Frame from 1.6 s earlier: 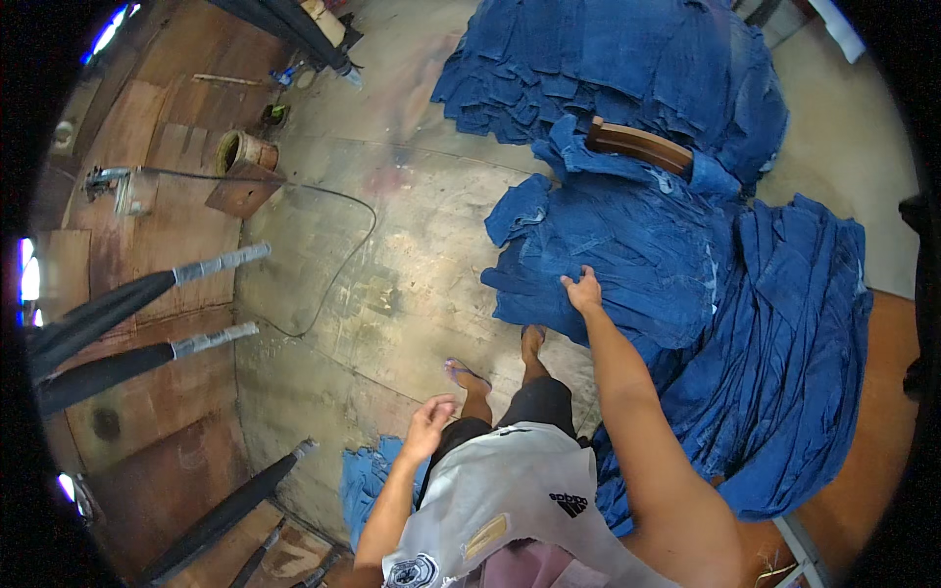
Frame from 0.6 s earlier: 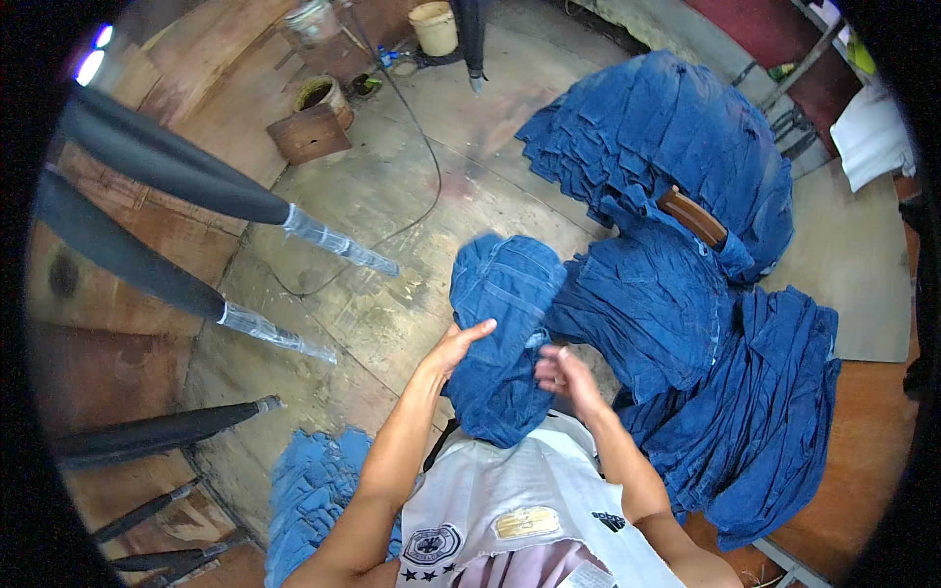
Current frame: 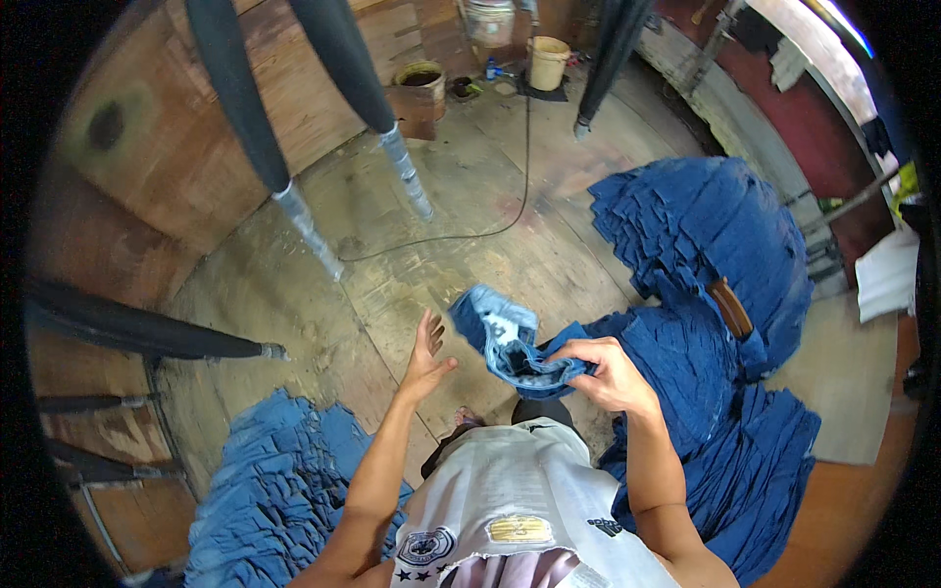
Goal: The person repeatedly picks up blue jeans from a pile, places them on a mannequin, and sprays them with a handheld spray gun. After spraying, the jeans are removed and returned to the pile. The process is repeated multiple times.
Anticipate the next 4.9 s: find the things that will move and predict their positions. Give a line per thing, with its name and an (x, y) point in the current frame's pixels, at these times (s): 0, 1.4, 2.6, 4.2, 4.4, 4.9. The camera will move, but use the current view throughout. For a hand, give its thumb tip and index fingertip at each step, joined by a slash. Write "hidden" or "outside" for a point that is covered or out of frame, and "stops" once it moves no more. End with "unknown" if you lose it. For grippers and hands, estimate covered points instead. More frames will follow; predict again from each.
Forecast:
blue jeans: (512, 345) (414, 254) (454, 281) (399, 210) (378, 178) (271, 16)
left hand: (462, 357)/(436, 311) (389, 280)/(394, 290) (433, 311)/(437, 316) (332, 204)/(347, 212) (307, 169)/(322, 171) (168, 6)/(174, 11)
right hand: (565, 377)/(549, 362) (457, 229)/(460, 227) (472, 251)/(478, 256) (434, 147)/(446, 159) (415, 115)/(429, 129) outside

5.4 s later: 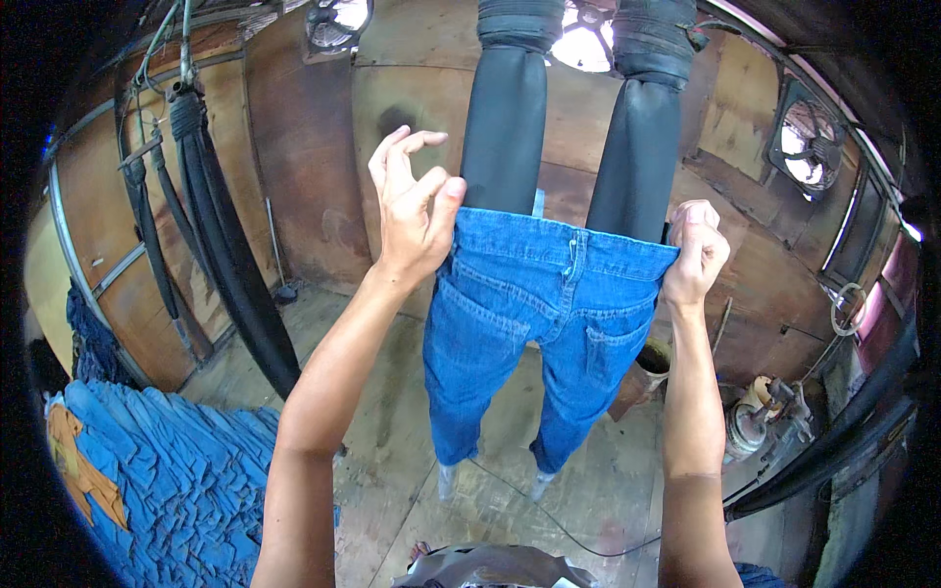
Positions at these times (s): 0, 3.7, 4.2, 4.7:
blue jeans: (547, 301) (547, 214) (553, 245) (595, 329)
black inflatable mannequin legs: (566, 176) (561, 199) (572, 224) (616, 304)
left hand: (459, 185)/(449, 189) (621, 130)/(596, 105) (609, 116)/(583, 110) (546, 107)/(547, 95)

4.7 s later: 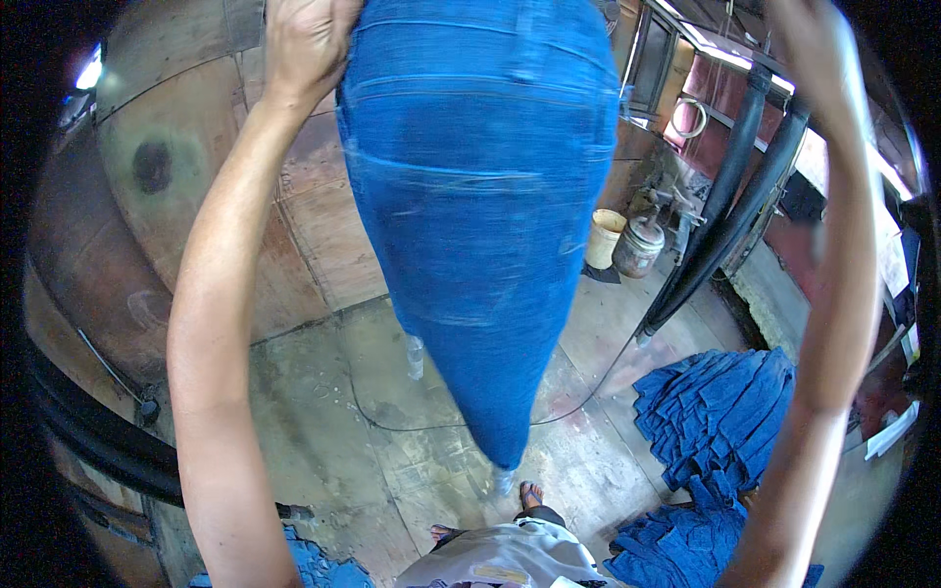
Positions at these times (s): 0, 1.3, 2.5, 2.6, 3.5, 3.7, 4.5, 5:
blue jeans: (478, 206) (474, 202) (456, 209) (457, 208) (480, 205) (475, 201) (442, 245) (457, 264)
black inflatable mannequin legs: (478, 176) (447, 126) (431, 104) (433, 103) (451, 124) (445, 113) (447, 171) (459, 200)
metal spray gun with canister: (645, 238) (703, 253) (701, 399) (724, 397) (703, 352) (633, 424) (623, 467) (692, 441)
left hand: outside (504, 154)/(458, 131) (501, 137)/(454, 135) (498, 137)/(450, 135) (478, 153)/(410, 145) (480, 153)/(415, 143) (402, 21)/outside (506, 30)/outside
right hand: outside (716, 200)/(691, 218) (682, 363)/(668, 310) (702, 357)/(684, 300) (699, 313)/(663, 310) (599, 388)/(589, 376) (610, 434)/(584, 410) (703, 412)/(671, 361)

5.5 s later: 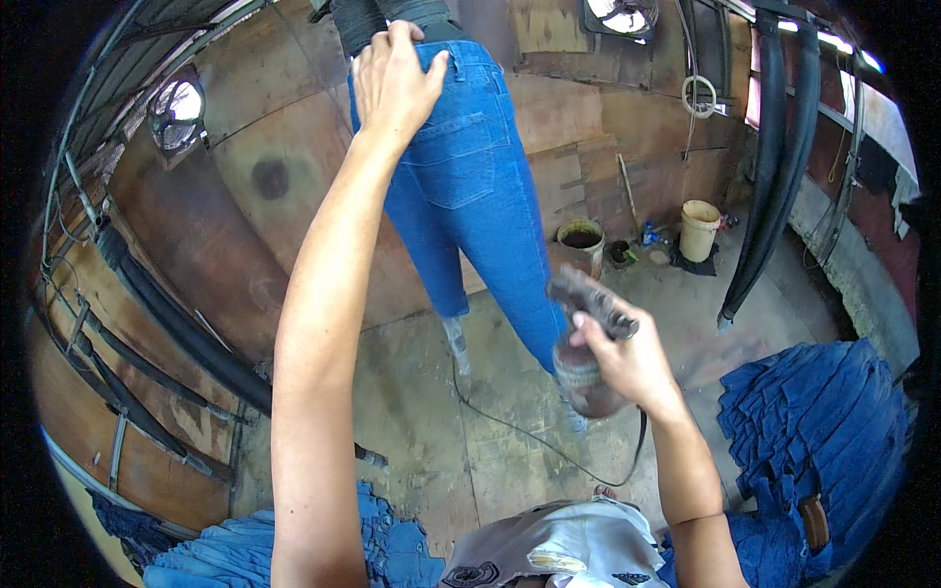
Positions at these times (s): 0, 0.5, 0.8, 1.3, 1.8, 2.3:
blue jeans: (463, 191) (448, 166) (435, 179) (428, 196) (425, 183) (426, 186)
black inflatable mannequin legs: (448, 162) (437, 145) (429, 151) (420, 163) (417, 152) (421, 160)
metal spray gun with canister: (588, 350) (605, 318) (587, 239) (561, 251) (567, 311) (559, 302)
left hand: (445, 53)/(412, 35) (421, 68)/(401, 49) (437, 61)/(415, 44) outside outside outside
right hand: (580, 321)/(576, 281) (597, 272)/(593, 245) (603, 221)/(598, 201) (563, 228)/(560, 191) (546, 267)/(539, 244) (559, 264)/(553, 258)

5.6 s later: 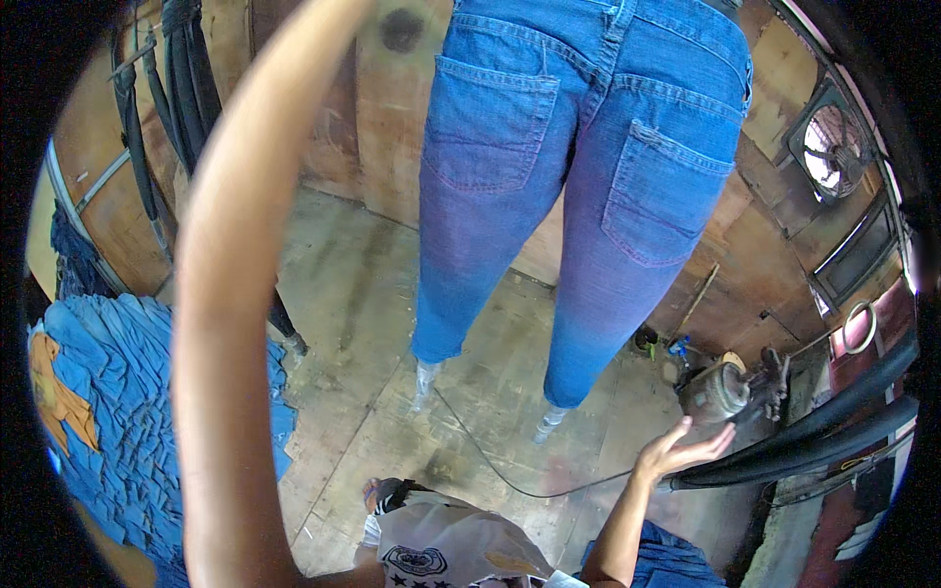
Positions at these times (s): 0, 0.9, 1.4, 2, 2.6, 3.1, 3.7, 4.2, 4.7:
blue jeans: (581, 162) (549, 145) (606, 186) (597, 234) (587, 342) (601, 338) (569, 395) (395, 537) (418, 467)
black inflatable mannequin legs: (581, 140) (563, 123) (617, 152) (587, 221) (510, 389) (531, 372) (467, 408) (571, 463) (571, 463)
right hand: (689, 414)/(728, 420) (527, 393)/(513, 395) (554, 453)/(553, 449) (549, 451)/(542, 449) (558, 404)/(554, 404) (575, 375)/(568, 373) (489, 494)/(483, 494) (330, 572)/(340, 580) (329, 560)/(345, 569)

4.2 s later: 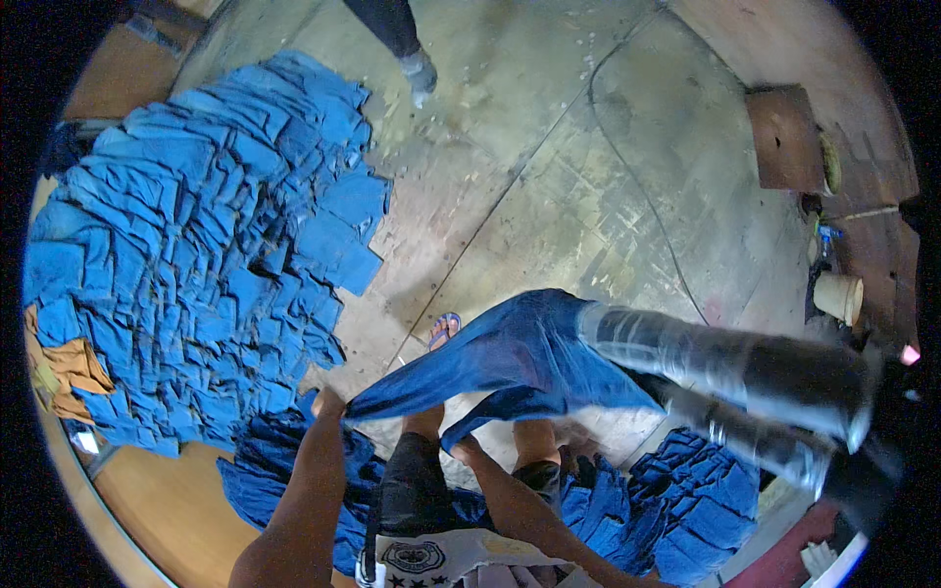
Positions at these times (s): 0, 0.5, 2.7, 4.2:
blue jeans: (515, 360) (573, 271) (672, 559) (672, 559)
blue jeans: hidden hidden (569, 538) (608, 553)
left hand: (345, 404)/(336, 396) (471, 346)/(450, 343) (606, 505)/(592, 492) outside
right hand: (445, 440)/(453, 445) (456, 443)/(472, 444) (530, 548)/(532, 541) outside

